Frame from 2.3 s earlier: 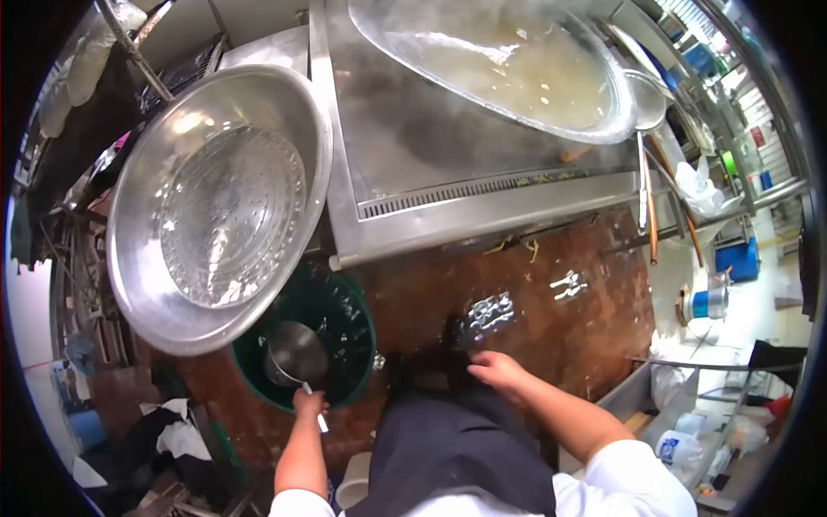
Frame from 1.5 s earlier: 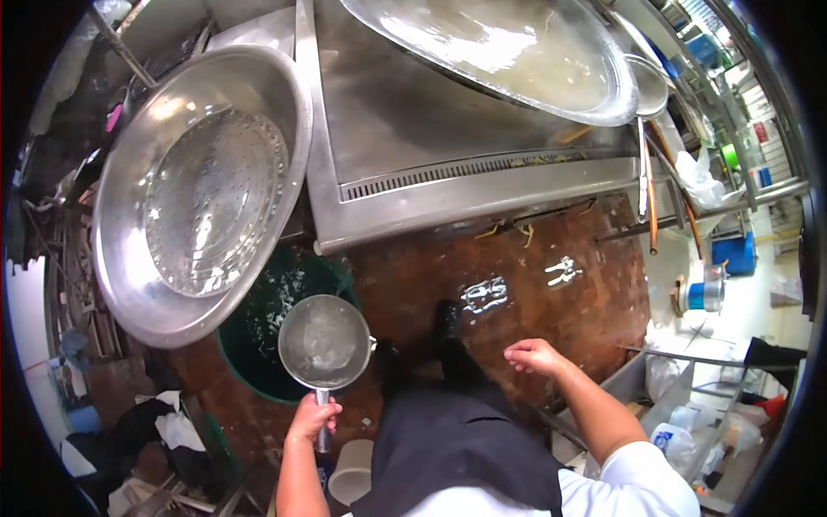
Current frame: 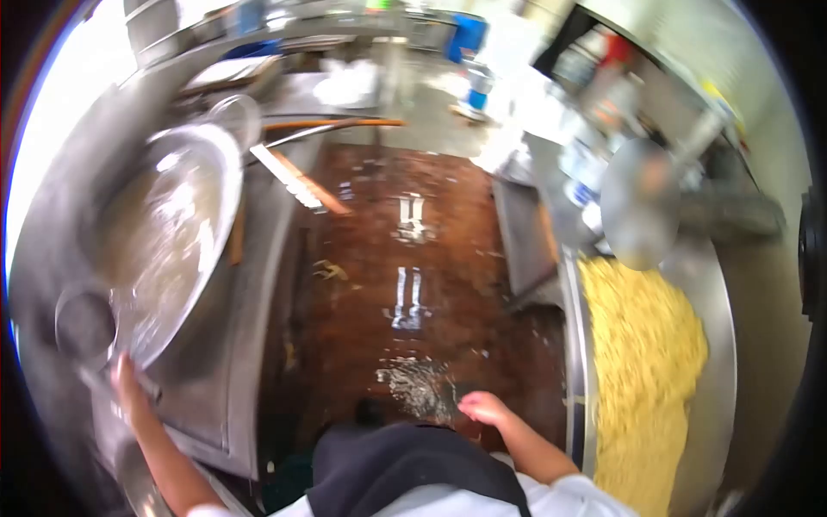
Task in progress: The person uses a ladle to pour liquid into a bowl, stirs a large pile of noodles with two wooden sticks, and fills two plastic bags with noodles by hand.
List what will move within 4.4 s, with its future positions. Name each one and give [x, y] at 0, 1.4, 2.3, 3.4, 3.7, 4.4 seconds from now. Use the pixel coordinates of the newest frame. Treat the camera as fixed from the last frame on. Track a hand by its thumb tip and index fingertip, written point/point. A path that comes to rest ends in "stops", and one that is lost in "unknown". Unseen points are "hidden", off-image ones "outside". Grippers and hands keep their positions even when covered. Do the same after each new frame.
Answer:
long wooden stick: hidden outside outside outside outside [704, 425]
large pile of yellow noodles: [640, 375] [640, 375] [640, 375] [640, 375] [640, 375] [646, 466]

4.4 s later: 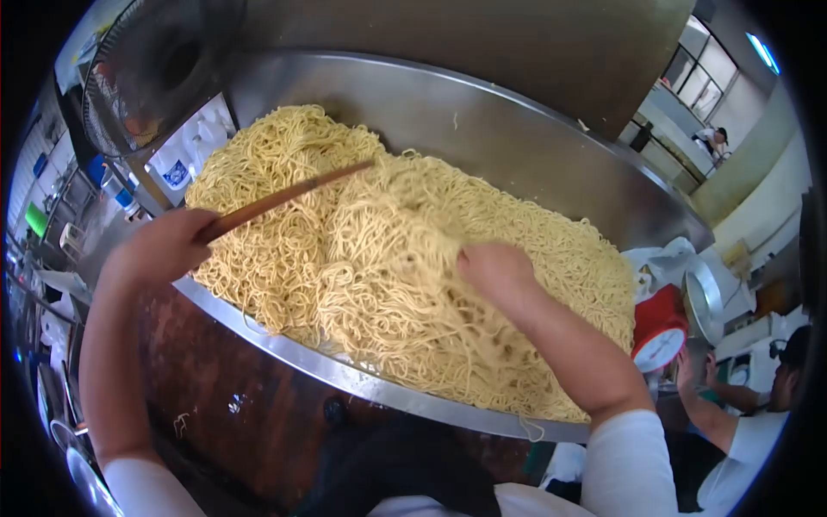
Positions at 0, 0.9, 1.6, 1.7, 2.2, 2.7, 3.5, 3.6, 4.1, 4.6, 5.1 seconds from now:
long wooden stick: [274, 202] [356, 247] [293, 259] [279, 236] [301, 259] [372, 302] [361, 254] [360, 247] [352, 207] [349, 265] [535, 276]
long wooden stick: hidden [504, 273] [453, 228] [480, 268] [404, 241] [549, 371] [636, 387] [618, 404] [558, 236] [551, 312] [651, 365]
large pile of yellow noodles: [413, 265] [406, 264] [403, 253] [396, 255] [391, 259] [389, 260] [423, 269] [421, 270] [416, 274] [428, 275] [434, 267]
left hand: [206, 254]/[209, 245] [341, 284]/[328, 281] [260, 304]/[255, 304] [257, 269]/[250, 265] [271, 290]/[264, 281] [341, 308]/[334, 299] [448, 242]/[450, 238] [473, 257]/[472, 252] [273, 233]/[262, 226] [275, 273]/[267, 261] [511, 279]/[511, 275]
right hand: [476, 261]/[482, 266] [506, 284]/[512, 280] [472, 245]/[477, 248] [513, 298]/[519, 291] [444, 274]/[449, 268] [628, 419]/[628, 392] [680, 469]/[684, 453] [664, 450]/[664, 443] [569, 248]/[574, 249] [581, 348]/[585, 338] [687, 413]/[692, 400]

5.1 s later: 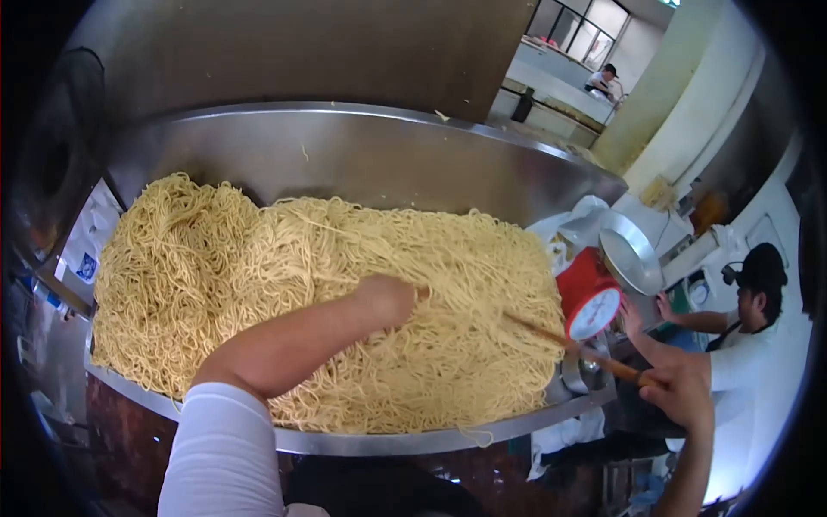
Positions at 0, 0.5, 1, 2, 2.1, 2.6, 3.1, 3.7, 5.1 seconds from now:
long wooden stick: [419, 295] [190, 225] [416, 307] [364, 359] [308, 374] [442, 366] [455, 353] hidden hidden
long wooden stick: [579, 350] [441, 262] [571, 361] [522, 343] [574, 371] [509, 349] [547, 340] [462, 370] hidden
large pile of yellow noodles: [329, 304] [328, 313] [344, 304] [351, 321] [363, 330] [345, 318] [347, 323] [328, 321] [152, 323]
left hand: [392, 307]/[393, 301] [117, 270]/[108, 261] [376, 316]/[369, 308] [330, 374]/[315, 367] [246, 394]/[229, 383] [425, 376]/[412, 368] [421, 362]/[406, 360] [337, 392]/[325, 383] outside
right hand: [636, 390]/[639, 373] [466, 273]/[472, 269] [613, 382]/[615, 373] [564, 373]/[561, 349] [646, 408]/[642, 381] [550, 384]/[543, 361] [584, 371]/[585, 358] [497, 390]/[496, 374] [133, 428]/[129, 413]

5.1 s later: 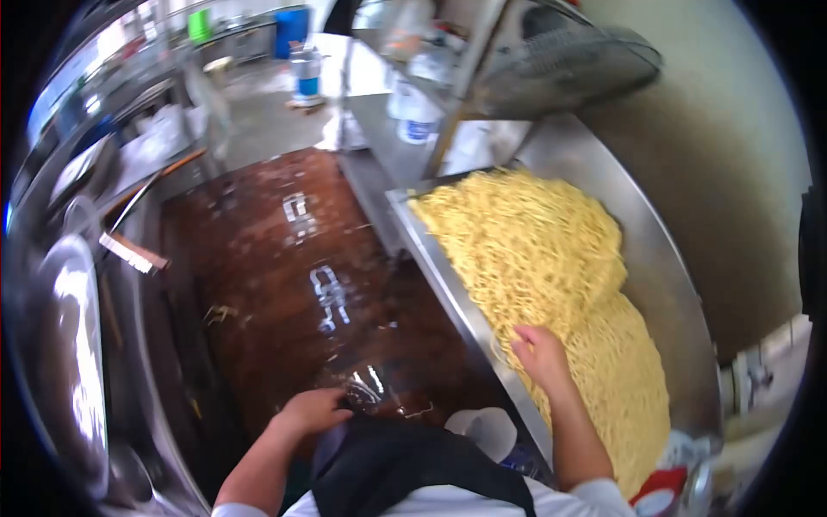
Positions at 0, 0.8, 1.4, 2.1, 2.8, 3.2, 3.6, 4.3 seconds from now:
small clump of noodle scraps: hidden hidden [599, 103] [524, 132] [421, 179] [287, 483] outside hidden
left hand: [350, 413]/[345, 395] [319, 356]/[306, 339] [395, 313]/[383, 295] [375, 354]/[359, 340] [336, 360]/[321, 336] [268, 465]/[294, 441] outside/[289, 516] unknown
right hand: [516, 342]/[519, 328] [552, 207]/[557, 211] [603, 121]/[591, 123] [495, 216]/[494, 213] [428, 178]/[431, 192] [285, 510]/[294, 500] outside outside

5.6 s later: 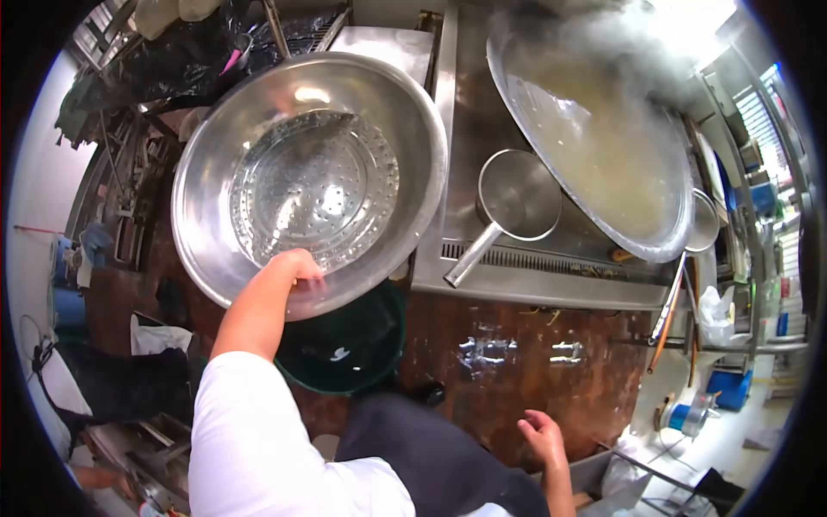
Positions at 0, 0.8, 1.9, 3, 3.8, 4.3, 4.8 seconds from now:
left hand: [315, 274]/[312, 271] [243, 310]/[255, 306] [92, 153]/[79, 144] [370, 247]/[368, 253] [406, 340]/[399, 345] [667, 408]/[659, 407] [734, 309]/[727, 312]
right hand: [519, 422]/[526, 411] [485, 406]/[494, 391] [481, 406]/[491, 392] [502, 497]/[506, 496] [527, 471]/[528, 468] [583, 479]/[580, 475] [575, 488]/[571, 486]

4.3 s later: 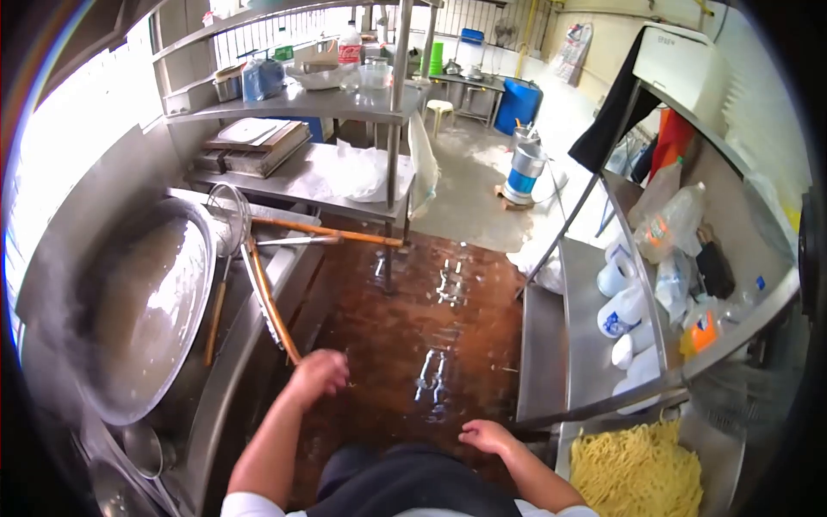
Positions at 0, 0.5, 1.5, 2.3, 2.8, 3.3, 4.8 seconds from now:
white paper towel: hidden hidden [301, 168] [537, 313] [529, 341] [547, 346] outside
left hand: [337, 358]/[341, 363] [319, 165]/[325, 174] [302, 157]/[312, 155] [518, 298]/[532, 314] [482, 333]/[490, 342] [387, 331]/[390, 320] outside
right hand: [458, 436]/[464, 427] [500, 414]/[500, 414] [497, 317]/[503, 325] [556, 321]/[549, 319] [563, 341]/[558, 334] [570, 344]/[560, 339] outside

